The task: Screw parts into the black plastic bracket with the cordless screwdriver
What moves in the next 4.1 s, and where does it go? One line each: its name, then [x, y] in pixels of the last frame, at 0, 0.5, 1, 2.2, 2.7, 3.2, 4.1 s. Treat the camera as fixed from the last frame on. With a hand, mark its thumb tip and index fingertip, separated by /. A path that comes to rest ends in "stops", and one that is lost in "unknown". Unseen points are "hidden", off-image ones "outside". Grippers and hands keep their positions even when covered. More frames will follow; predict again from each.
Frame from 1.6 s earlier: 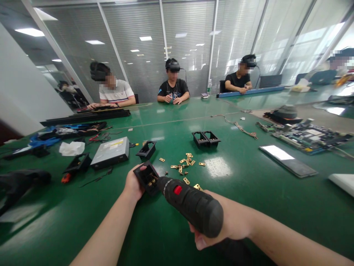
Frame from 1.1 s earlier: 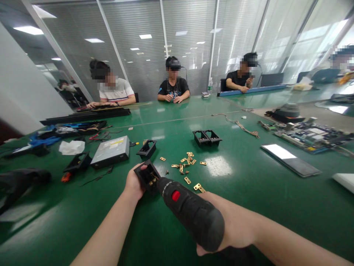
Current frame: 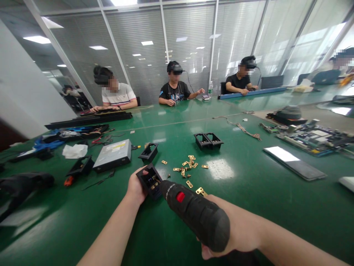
right hand: outside/[199, 232] outside/[198, 231] outside/[196, 231] outside/[206, 240] outside/[215, 253] unknown

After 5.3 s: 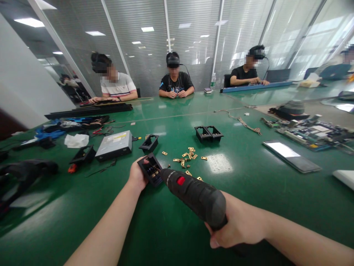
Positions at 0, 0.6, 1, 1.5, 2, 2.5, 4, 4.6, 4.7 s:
right hand: [216, 254]/[215, 235] [216, 255]/[216, 236] [217, 253]/[215, 236] [218, 254]/[215, 235] [219, 253]/[214, 233] [218, 256]/[215, 234] [218, 255]/[210, 228] [218, 255]/[211, 230] [218, 255]/[209, 228]

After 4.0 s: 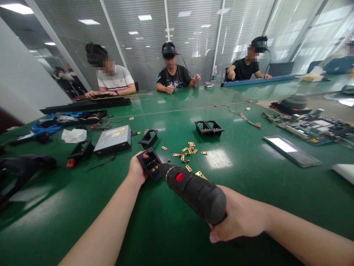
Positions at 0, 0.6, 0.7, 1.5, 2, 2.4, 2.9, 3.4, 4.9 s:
black cordless screwdriver with red switch: [195, 192] [194, 192] [194, 193] [190, 200] [194, 192] [196, 191] [195, 192] hidden [192, 192]
right hand: [218, 246]/[210, 221] [217, 246]/[211, 223] [217, 247]/[209, 220] [214, 252]/[189, 200] [215, 248]/[203, 217] [215, 250]/[215, 229] [216, 251]/[211, 225] unknown

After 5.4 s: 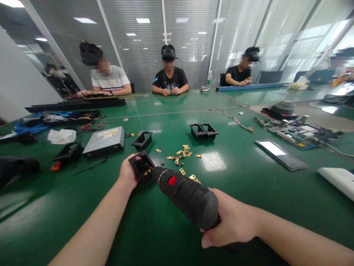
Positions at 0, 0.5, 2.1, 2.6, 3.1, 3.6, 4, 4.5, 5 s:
right hand: [209, 255]/[194, 220] [209, 254]/[206, 231] unknown

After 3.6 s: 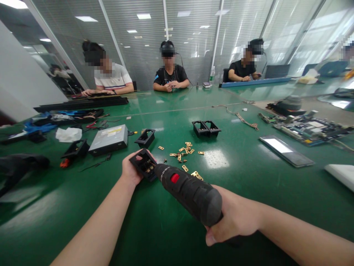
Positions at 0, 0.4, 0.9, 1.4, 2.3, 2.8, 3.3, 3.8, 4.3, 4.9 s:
black cordless screwdriver with red switch: [190, 194] [189, 194] [190, 191] [190, 191] [188, 194] [190, 190] [190, 189] stops
right hand: [213, 253]/[198, 217] [214, 251]/[189, 206] [212, 250]/[206, 223] [211, 250]/[208, 227] [212, 247]/[201, 217] [213, 247]/[206, 224] [215, 248]/[203, 221] [214, 250]/[206, 224] [213, 249]/[208, 225] [213, 248]/[201, 219]

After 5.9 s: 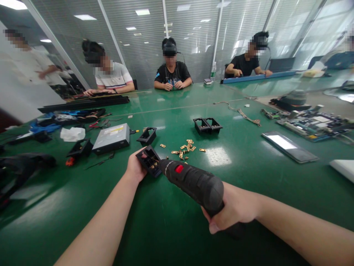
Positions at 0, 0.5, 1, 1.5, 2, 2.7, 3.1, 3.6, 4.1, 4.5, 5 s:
black cordless screwdriver with red switch: [193, 182] [192, 185] [189, 188] [189, 189] [190, 186] [191, 185] [190, 186] [191, 187] stops
right hand: [216, 241]/[203, 213] [215, 241]/[205, 217] [214, 243]/[207, 219] [215, 243]/[204, 217] [216, 242]/[210, 220] [215, 240]/[211, 221] [216, 242]/[208, 219] [215, 242]/[205, 219] [216, 242]/[206, 220] [215, 243]/[209, 220] [217, 243]/[203, 216]

